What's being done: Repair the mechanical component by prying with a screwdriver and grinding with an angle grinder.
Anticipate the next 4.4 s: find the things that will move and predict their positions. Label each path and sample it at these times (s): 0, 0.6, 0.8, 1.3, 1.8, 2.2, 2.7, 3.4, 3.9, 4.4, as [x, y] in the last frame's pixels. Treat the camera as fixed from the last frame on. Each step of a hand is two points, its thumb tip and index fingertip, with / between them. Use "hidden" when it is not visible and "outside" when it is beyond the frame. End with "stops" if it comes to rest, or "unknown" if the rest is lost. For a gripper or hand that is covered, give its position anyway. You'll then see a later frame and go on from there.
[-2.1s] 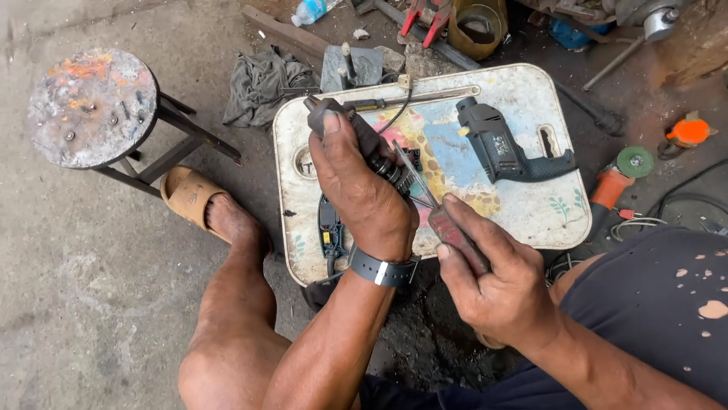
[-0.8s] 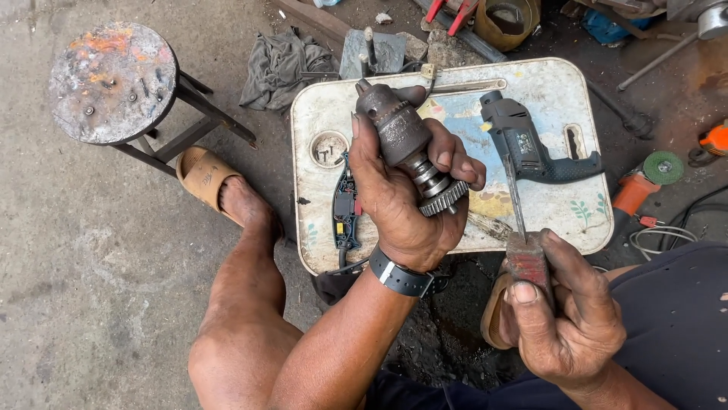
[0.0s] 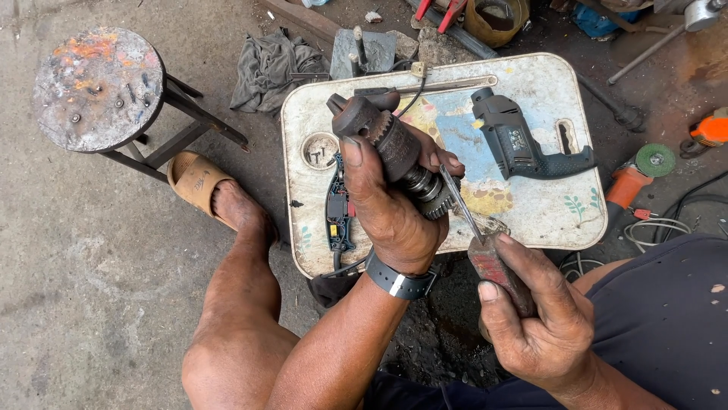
metal drill chuck with spindle and gear: [395, 153] [394, 145] [407, 151] [394, 146] [299, 121] [355, 146] [442, 203] [479, 242] [468, 270] [376, 219]
screwdriver with flat reddish-brown handle: [481, 245] [464, 215] [456, 195] [446, 194] [475, 191] [461, 156] [451, 152] stops
left hand: [355, 144]/[397, 101] [358, 128]/[388, 117] [373, 143]/[377, 109] [360, 132]/[382, 134] [253, 109]/[283, 103] [316, 117]/[364, 118] [410, 169]/[456, 188] [450, 225]/[503, 195] [455, 303]/[475, 220] [349, 224]/[374, 183]
right hand: [489, 298]/[511, 247] [467, 263]/[484, 211] [464, 237]/[478, 190] [455, 230]/[463, 185] [479, 217]/[485, 182] [467, 193]/[470, 161] [501, 168]/[496, 155] [548, 301]/[555, 275] [512, 320]/[518, 291] outside

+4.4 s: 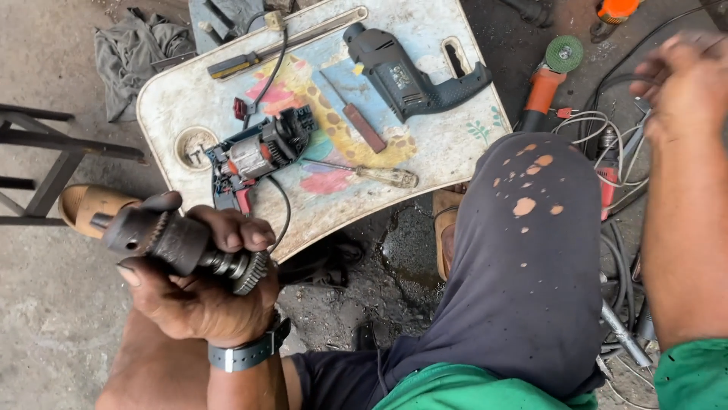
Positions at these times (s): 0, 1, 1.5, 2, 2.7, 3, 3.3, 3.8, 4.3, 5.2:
metal drill chuck with spindle and gear: [184, 245] [235, 147] [158, 137] [107, 260] [103, 318] [107, 309] [93, 321] [99, 319] [97, 312] outside
orange angle grinder with green disc: [543, 93] [571, 57] [544, 103] [415, 319] [399, 308] [399, 305] [400, 305] [400, 303] [404, 299] [406, 310]
left hand: [128, 274]/[177, 198] [195, 146]/[230, 110] [88, 128]/[152, 80] [22, 317]/[124, 171] [65, 401]/[130, 235] [70, 375]/[130, 235] [36, 407]/[139, 240] [52, 398]/[138, 241] [54, 382]/[137, 239] outside/[173, 309]
right hand: [676, 47]/[676, 36] [555, 94]/[554, 99] unknown

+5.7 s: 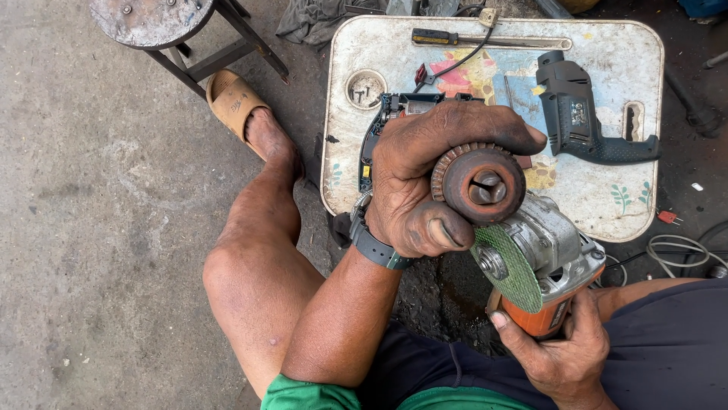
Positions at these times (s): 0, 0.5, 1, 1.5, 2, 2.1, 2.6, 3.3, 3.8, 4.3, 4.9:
metal drill chuck with spindle and gear: [478, 183] [477, 169] [430, 100] [452, 109] [489, 178] [481, 172] [473, 167] [467, 159] [456, 153] [451, 157] [456, 164]
orange angle grinder with green disc: [539, 302] [539, 302] [589, 303] [615, 280] [703, 153] [672, 171] [649, 190] [620, 216] [551, 298] [535, 300] [533, 302]
left hand: [448, 240]/[524, 134] [446, 212]/[523, 124] [373, 60]/[470, 68] [409, 68]/[484, 80] [505, 154]/[495, 173] [486, 141]/[505, 158] [467, 136]/[504, 151] [454, 131]/[499, 144] [445, 143]/[476, 128] [461, 171]/[474, 131] [470, 184]/[482, 138]
right hand: [505, 324]/[568, 265] [506, 324]/[562, 266] [549, 329]/[570, 284] [588, 304]/[596, 246] [707, 151]/[657, 143] [723, 169]/[647, 145] outside/[654, 118] [624, 211]/[611, 152] [533, 300]/[555, 249] [515, 303]/[542, 254] [509, 304]/[536, 257]

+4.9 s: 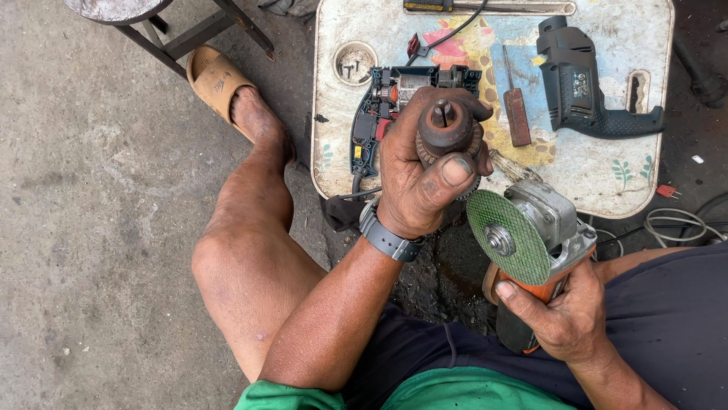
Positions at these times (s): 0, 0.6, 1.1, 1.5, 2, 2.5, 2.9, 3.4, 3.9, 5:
metal drill chuck with spindle and gear: [450, 143] [460, 168] [456, 167] [445, 155] [449, 155] [453, 165] [434, 145] [450, 154] [453, 156] [443, 147]
left hand: [466, 166]/[479, 113] [474, 214]/[493, 133] [471, 215]/[490, 135] [447, 194]/[479, 125] [453, 194]/[488, 127] [462, 210]/[493, 139] [413, 154]/[470, 119] [440, 175]/[487, 132] [446, 186]/[493, 137] [422, 158]/[477, 126]
right hand: [506, 287]/[535, 237] [508, 291]/[546, 241] [507, 294]/[553, 242] [509, 297]/[524, 269] [507, 294]/[530, 262] [507, 296]/[527, 273] [510, 296]/[526, 265] [507, 295]/[530, 264] [507, 295]/[523, 265] [510, 297]/[522, 265]

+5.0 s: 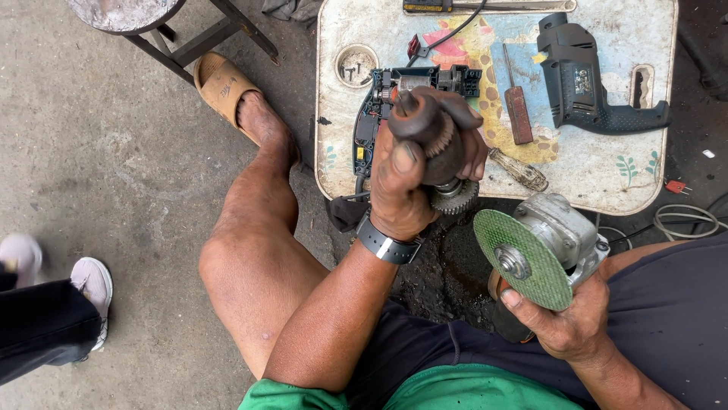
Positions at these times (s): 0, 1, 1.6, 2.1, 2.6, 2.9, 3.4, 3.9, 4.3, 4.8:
metal drill chuck with spindle and gear: [435, 146] [429, 127] [435, 140] [440, 129] [430, 115] [414, 111] [418, 106] [432, 92] [463, 124] [505, 246]
orange angle grinder with green disc: [541, 282] [567, 259] [559, 252] [547, 255] [531, 251] [528, 251] [530, 254] [551, 249] [611, 231] outside
left hand: [413, 157]/[469, 125] [393, 93]/[458, 104] [396, 104]/[442, 127] [412, 105]/[436, 108] [407, 90]/[432, 94] [390, 87]/[412, 83] [380, 76]/[424, 77] [397, 63]/[404, 10] [487, 113]/[448, 45] [531, 255]/[536, 219]
right hand: [512, 294]/[524, 262] [558, 264]/[552, 233] [554, 254]/[563, 207] [538, 255]/[546, 214] [526, 247]/[548, 194] [521, 248]/[538, 197] [526, 251]/[547, 196] [545, 249]/[554, 209] [612, 231]/[588, 198] outside/[719, 156]

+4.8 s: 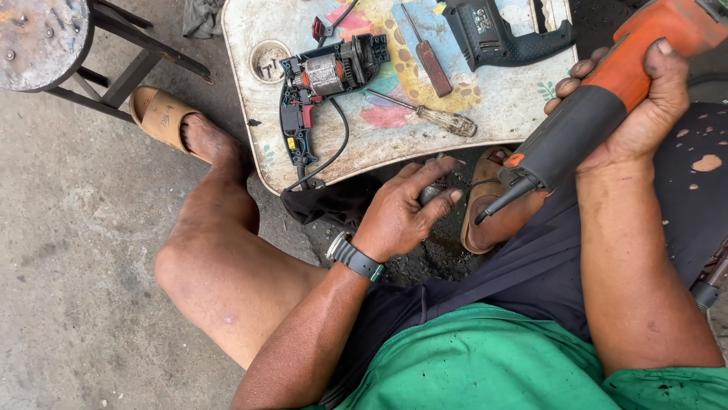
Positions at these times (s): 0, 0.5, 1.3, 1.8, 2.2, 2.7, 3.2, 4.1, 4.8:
metal drill chuck with spindle and gear: [433, 196] [453, 212] [461, 214] [311, 86] [269, 64] [285, 54] [296, 53] [299, 53] [304, 53]
orange angle grinder with green disc: [611, 91] [565, 97] [558, 102] [525, 140] [462, 187] [452, 193] [449, 190] [451, 189] [455, 189]
left hand: [455, 198]/[456, 162] [477, 220]/[480, 185] [486, 224]/[486, 189] [285, 54]/[266, 21] [227, 46]/[235, 9] [244, 32]/outside [260, 33]/outside [265, 32]/outside [274, 38]/outside
right hand: [657, 57]/[595, 57] [597, 69]/[540, 65] [582, 78]/[535, 74] [512, 132]/[511, 101] [453, 187]/[462, 128] [439, 198]/[450, 145] [438, 196]/[451, 138] [441, 195]/[453, 140] [444, 194]/[454, 146]

